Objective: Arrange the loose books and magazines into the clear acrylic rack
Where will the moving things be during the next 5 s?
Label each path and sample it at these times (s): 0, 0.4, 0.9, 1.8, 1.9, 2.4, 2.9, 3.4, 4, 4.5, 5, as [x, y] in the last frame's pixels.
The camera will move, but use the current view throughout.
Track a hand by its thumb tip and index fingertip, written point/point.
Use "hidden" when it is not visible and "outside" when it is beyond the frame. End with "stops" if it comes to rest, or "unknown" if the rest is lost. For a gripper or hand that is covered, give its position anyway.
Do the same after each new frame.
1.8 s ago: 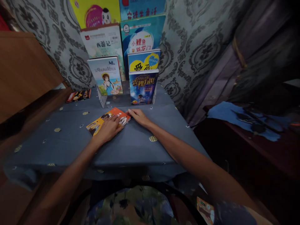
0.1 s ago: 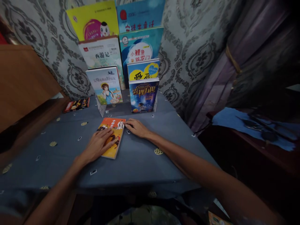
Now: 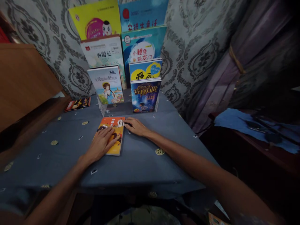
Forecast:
left hand: [116, 138]/[115, 130] [114, 132]/[114, 127] [116, 148]/[119, 133] [115, 146]/[118, 136] [115, 147]/[118, 136] [115, 128]/[119, 125] [121, 121]/[124, 116] [112, 121]/[115, 119] [102, 119]/[104, 118] stops
right hand: [124, 124]/[120, 123] [122, 123]/[119, 119] [122, 129]/[117, 127] [113, 140]/[114, 132] [112, 144]/[114, 131] [113, 145]/[113, 138] [113, 145]/[114, 143] [113, 142]/[110, 136] [114, 125]/[116, 117] [114, 131]/[116, 120] [113, 135]/[115, 123]

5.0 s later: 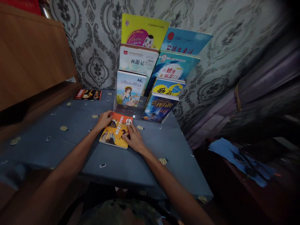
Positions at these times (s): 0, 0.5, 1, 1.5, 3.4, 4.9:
orange illustrated book: [117, 129] [118, 130] [120, 127] [126, 118] [124, 122] [123, 122]
left hand: [112, 116]/[114, 113] [114, 115]/[111, 117] [115, 111]/[114, 112] [115, 99]/[120, 104] [119, 121]/[121, 118] [120, 119]/[121, 116]
right hand: [122, 135]/[125, 124] [123, 135]/[126, 125] [127, 128]/[130, 121] [139, 114]/[136, 120] [136, 123]/[132, 121] [135, 122]/[133, 122]

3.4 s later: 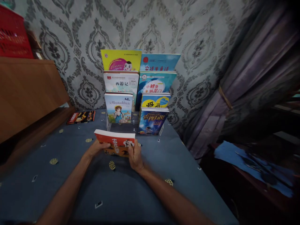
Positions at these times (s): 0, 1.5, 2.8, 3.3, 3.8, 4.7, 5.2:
orange illustrated book: [116, 144] [116, 144] [119, 137] [119, 136] [120, 126] [120, 111] [120, 116]
left hand: [111, 145]/[113, 139] [111, 143]/[114, 138] [109, 139]/[112, 136] [110, 138]/[113, 133] [112, 127]/[113, 124] [110, 113]/[111, 108] [111, 119]/[112, 115]
right hand: [129, 144]/[126, 142] [128, 143]/[126, 143] [130, 135]/[129, 138] [130, 133]/[129, 135] [129, 124]/[129, 126] [131, 110]/[128, 107] [129, 115]/[127, 113]

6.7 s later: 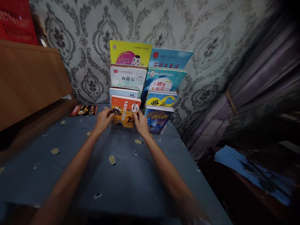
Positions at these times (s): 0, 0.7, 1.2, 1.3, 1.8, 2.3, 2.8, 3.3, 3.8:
left hand: [114, 114]/[114, 113] [111, 115]/[111, 113] [111, 115]/[112, 114] [111, 115]/[112, 114] [111, 115]/[112, 113] [111, 113]/[110, 109] [112, 111]/[113, 105] [111, 111]/[112, 105] [97, 122]/[95, 121]
right hand: [134, 113]/[133, 114] [133, 119]/[133, 118] [133, 121]/[131, 120] [133, 121]/[131, 119] [133, 122]/[131, 119] [134, 119]/[132, 119] [135, 119]/[133, 118] [129, 122]/[128, 127] [112, 141]/[114, 143]

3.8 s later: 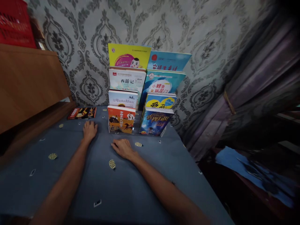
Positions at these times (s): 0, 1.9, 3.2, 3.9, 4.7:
black and red photo magazine: [82, 113] [85, 112] [84, 117] [83, 134] [89, 143]
left hand: [96, 125]/[94, 124] [94, 116]/[95, 115] [85, 125]/[90, 121] [80, 140]/[80, 136] [87, 140]/[86, 135]

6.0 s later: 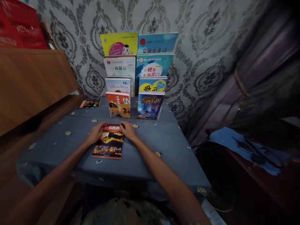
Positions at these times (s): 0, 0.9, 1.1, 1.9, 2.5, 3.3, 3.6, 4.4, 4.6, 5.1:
left hand: [103, 127]/[107, 123] [106, 127]/[111, 123] [109, 127]/[115, 124] [113, 125]/[118, 123] [119, 124]/[125, 123] [120, 130]/[124, 129] [119, 131]/[125, 130] [120, 133]/[126, 133] stops
right hand: [121, 125]/[118, 125] [122, 126]/[119, 126] [122, 127]/[119, 126] [125, 127]/[121, 126] [127, 126]/[122, 125] [129, 130]/[121, 127] [130, 131]/[121, 128] [130, 131]/[121, 130] stops

